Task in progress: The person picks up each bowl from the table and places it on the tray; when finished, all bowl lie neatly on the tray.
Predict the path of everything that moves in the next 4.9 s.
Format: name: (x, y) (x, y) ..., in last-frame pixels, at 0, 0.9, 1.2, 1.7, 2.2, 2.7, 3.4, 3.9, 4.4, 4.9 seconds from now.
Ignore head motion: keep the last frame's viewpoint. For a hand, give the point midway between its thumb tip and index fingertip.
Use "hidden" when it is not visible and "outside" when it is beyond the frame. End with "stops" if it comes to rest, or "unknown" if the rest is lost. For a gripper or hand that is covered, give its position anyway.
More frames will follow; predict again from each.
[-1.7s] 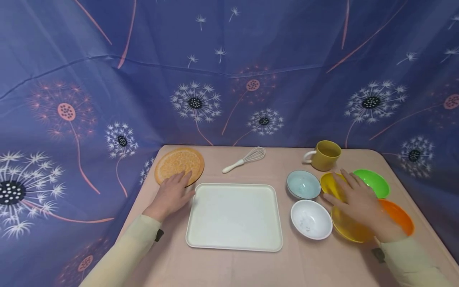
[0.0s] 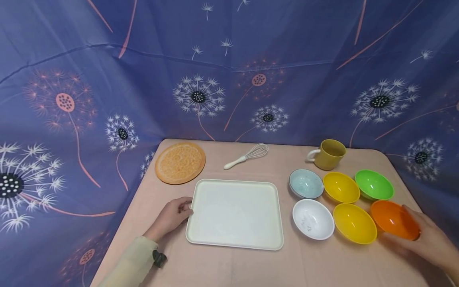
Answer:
orange bowl: (395, 220) (367, 198) (340, 191) (303, 181) (273, 178) (240, 182) (213, 186) (207, 184) stops
right hand: (407, 220) (375, 198) (348, 191) (310, 182) (279, 179) (245, 183) (219, 186) (212, 185) (233, 177) (322, 168)

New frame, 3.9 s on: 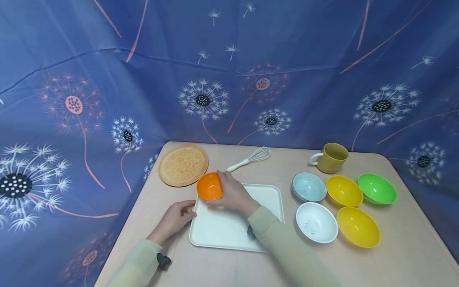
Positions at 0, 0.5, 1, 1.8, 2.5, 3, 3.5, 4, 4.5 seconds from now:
green bowl: (377, 189) (377, 189) (377, 189) (379, 188) (379, 189) (388, 189) (384, 184) (366, 180) (343, 178)
right hand: (215, 187) (237, 179) (325, 170) (393, 189) (387, 191) (401, 190) (397, 184) (375, 182) (351, 180)

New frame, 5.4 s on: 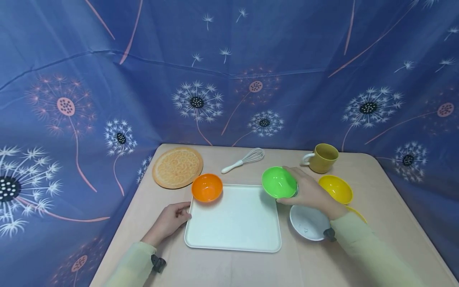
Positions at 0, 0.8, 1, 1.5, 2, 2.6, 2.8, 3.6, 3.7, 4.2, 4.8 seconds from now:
green bowl: (280, 183) (242, 200) (226, 209) (204, 226) (198, 230) stops
yellow bowl: (356, 217) (356, 217) (356, 217) (356, 217) (356, 217) (356, 217) (356, 217) (348, 222) stops
right hand: (286, 185) (246, 201) (230, 211) (208, 227) (203, 230) (253, 207) (280, 203) (353, 222) (352, 222) (352, 221) (355, 218)

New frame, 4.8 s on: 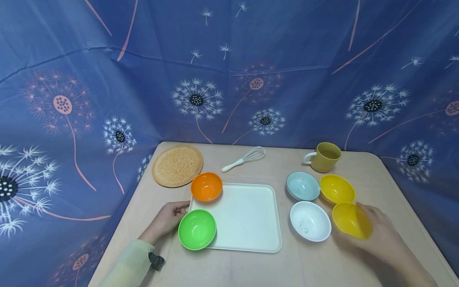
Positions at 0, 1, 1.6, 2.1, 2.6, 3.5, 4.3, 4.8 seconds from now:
yellow bowl: (352, 221) (308, 193) (267, 185) (244, 186) (237, 187) stops
right hand: (357, 219) (311, 193) (270, 185) (247, 187) (239, 189) (291, 177) (342, 190) (342, 190)

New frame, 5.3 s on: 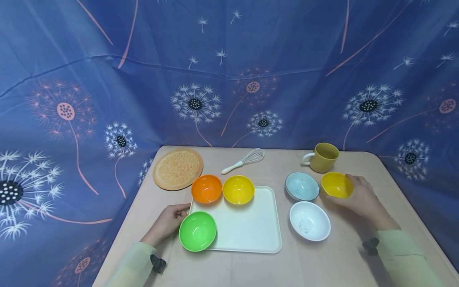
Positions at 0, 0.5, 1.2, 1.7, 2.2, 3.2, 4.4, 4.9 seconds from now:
yellow bowl: (338, 186) (334, 183) (321, 181) (290, 192) (260, 212) (234, 229) stops
right hand: (344, 188) (339, 183) (325, 183) (294, 193) (264, 213) (236, 231) (322, 217) (312, 221)

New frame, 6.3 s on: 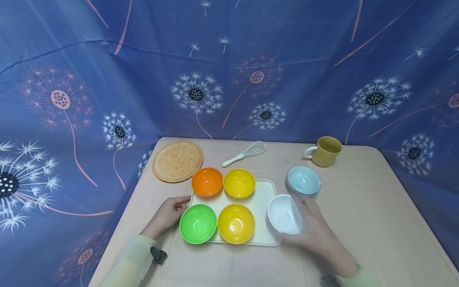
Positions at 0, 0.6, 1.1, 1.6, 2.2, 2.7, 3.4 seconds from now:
white bowl: (286, 214) (271, 222) stops
light blue bowl: (304, 180) (304, 180) (304, 180) (304, 180) (302, 179) (301, 179) (291, 178)
right hand: (290, 216) (274, 223) (272, 225) (289, 201) (307, 179) (307, 179) (296, 178)

